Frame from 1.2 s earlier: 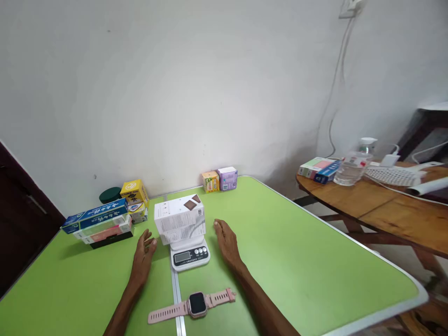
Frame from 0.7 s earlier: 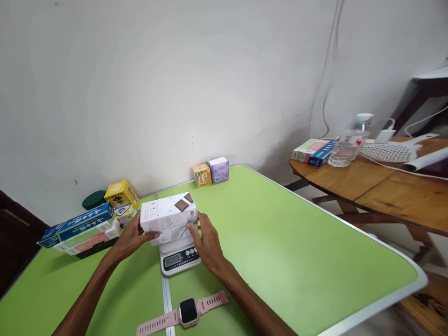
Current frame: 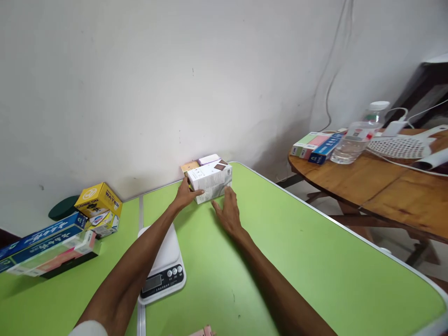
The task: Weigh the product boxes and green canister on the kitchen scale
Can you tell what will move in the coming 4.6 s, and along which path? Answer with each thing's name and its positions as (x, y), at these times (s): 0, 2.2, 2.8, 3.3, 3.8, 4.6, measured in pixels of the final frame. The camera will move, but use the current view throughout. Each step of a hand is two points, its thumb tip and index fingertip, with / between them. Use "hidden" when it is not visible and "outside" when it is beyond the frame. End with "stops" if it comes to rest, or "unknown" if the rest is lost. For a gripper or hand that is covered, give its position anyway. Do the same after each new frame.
blue toothpaste box: (41, 239) (57, 238) (50, 249) (109, 233) (156, 243) (153, 245)
left hand: (204, 194)/(193, 182) (3, 257)/(29, 248) (1, 270)/(12, 266) (56, 266)/(68, 245) (115, 266)/(118, 247) (121, 276)/(119, 249)
right hand: (215, 201)/(226, 186) (67, 231)/(83, 220) (65, 234)/(77, 230) (125, 222)/(135, 217) (180, 234)/(179, 230) (189, 238)/(184, 231)

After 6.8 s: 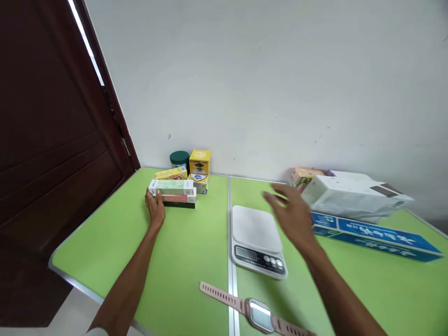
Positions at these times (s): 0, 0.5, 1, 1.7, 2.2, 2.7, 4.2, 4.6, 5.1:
light green and white box: (171, 187) (173, 186) (251, 217) (257, 230) (270, 227) (372, 223) (362, 222) stops
pink and white box: (176, 198) (176, 198) (176, 198) (176, 198) (176, 198) (176, 198) (174, 193) (229, 203) (257, 228)
left hand: (157, 191)/(148, 188) (160, 193)/(153, 188) (225, 239)/(215, 212) (221, 232)/(215, 215) (243, 239)/(235, 214) (355, 235)/(325, 205) (162, 195)/(159, 196) (207, 222)/(198, 202) (226, 232)/(221, 216)
right hand: (263, 194)/(266, 187) (181, 192)/(190, 180) (266, 230)/(273, 209) (318, 246)/(301, 240) (302, 248)/(307, 230) (419, 237)/(431, 230) (184, 192)/(194, 187) (252, 210)/(265, 197) (287, 235)/(300, 226)

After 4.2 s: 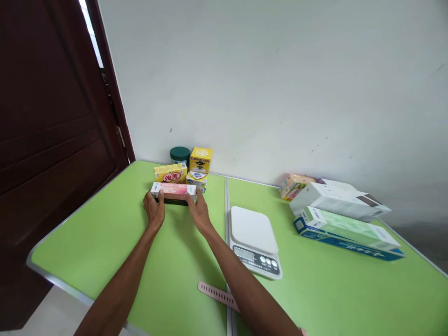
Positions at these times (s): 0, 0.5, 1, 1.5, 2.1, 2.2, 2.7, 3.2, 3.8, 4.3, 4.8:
pink and white box: (174, 190) (234, 204) (259, 230) (266, 230) (266, 230) (265, 229) (333, 228) (367, 218) (356, 221) stops
black and white slim box: (175, 201) (175, 201) (175, 201) (175, 201) (175, 201) (175, 201) (175, 201) (175, 201) (175, 201) (173, 196) (213, 198)
left hand: (160, 192)/(156, 192) (210, 222)/(200, 201) (227, 234)/(222, 217) (255, 223)/(251, 202) (231, 224)/(217, 206) (233, 228)/(220, 208) (299, 231)/(272, 201) (350, 218)/(318, 194) (186, 197)/(170, 184) (167, 195)/(153, 191) (194, 212)/(182, 190)
right hand: (186, 190)/(194, 185) (260, 213)/(268, 201) (290, 240)/(298, 230) (200, 242)/(207, 212) (326, 245)/(303, 232) (318, 245)/(294, 231) (393, 251)/(366, 231) (434, 230)/(417, 226) (261, 234)/(258, 215) (181, 200)/(192, 192) (229, 209)/(243, 197)

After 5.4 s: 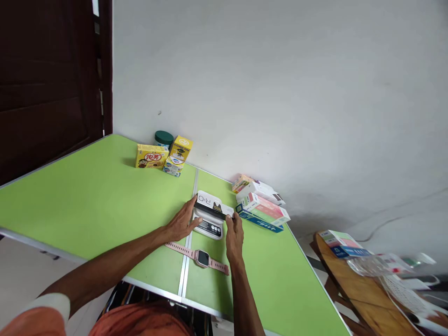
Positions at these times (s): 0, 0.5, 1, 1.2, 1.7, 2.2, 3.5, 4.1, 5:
black and white slim box: (214, 206) (214, 208) (215, 203) (215, 203) (219, 203) (277, 194) (273, 198) stops
left hand: (201, 219)/(198, 196) (200, 220)/(195, 196) (194, 204)/(185, 190) (196, 204)/(187, 189) (214, 210)/(206, 193) (278, 202)/(270, 186) (155, 162)/(131, 149) (152, 160)/(143, 152) (169, 170)/(165, 166)
right hand: (229, 216)/(234, 212) (234, 219)/(235, 213) (250, 217)/(236, 214) (251, 217)/(237, 211) (250, 215)/(240, 207) (310, 204)/(299, 199) unknown

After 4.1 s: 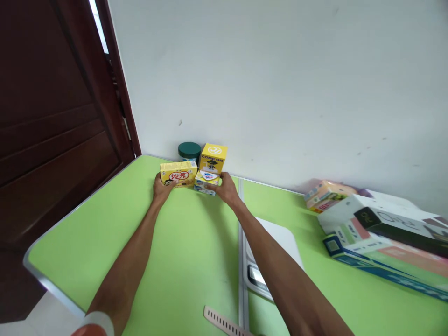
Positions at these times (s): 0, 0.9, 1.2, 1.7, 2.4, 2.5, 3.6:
white and yellow soap box: (207, 182) (204, 189) (197, 201) (227, 207) (279, 241) (279, 241) (273, 234)
left hand: (178, 180)/(168, 173) (198, 192)/(193, 186) (190, 206)/(185, 198) (218, 217)/(212, 204) (251, 241)/(242, 220) (231, 223)/(222, 213) (264, 253)/(257, 208)
right hand: (205, 185)/(216, 175) (205, 202)/(214, 194) (200, 217)/(207, 202) (232, 226)/(241, 213) (302, 269)/(305, 239) (341, 264)/(319, 252) (276, 261)/(276, 223)

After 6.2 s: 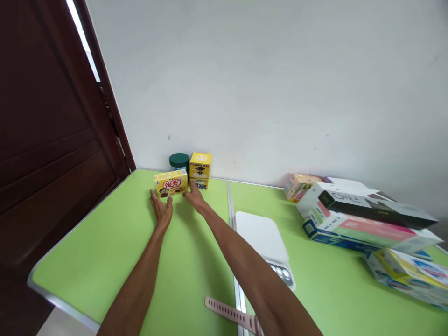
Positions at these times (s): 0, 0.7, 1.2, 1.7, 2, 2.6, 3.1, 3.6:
white and yellow soap box: (410, 275) (410, 275) (410, 275) (410, 275) (410, 275) (410, 275) (429, 273) outside
yellow snack box with red lettering: (171, 183) (218, 187) (276, 231) (274, 229) (274, 229) (356, 247) (358, 243) (365, 248)
left hand: (171, 196)/(152, 189) (204, 214)/(194, 196) (239, 250)/(237, 227) (221, 225)/(211, 214) (249, 232)/(229, 200) (341, 251)/(319, 230) (341, 247)/(325, 228) (282, 219)/(269, 196)
right hand: (183, 194)/(185, 178) (235, 211)/(240, 186) (307, 268)/(302, 238) (316, 265)/(308, 253) (314, 264)/(303, 249) (386, 278)/(402, 260) (419, 285)/(432, 280) (444, 299)/outside

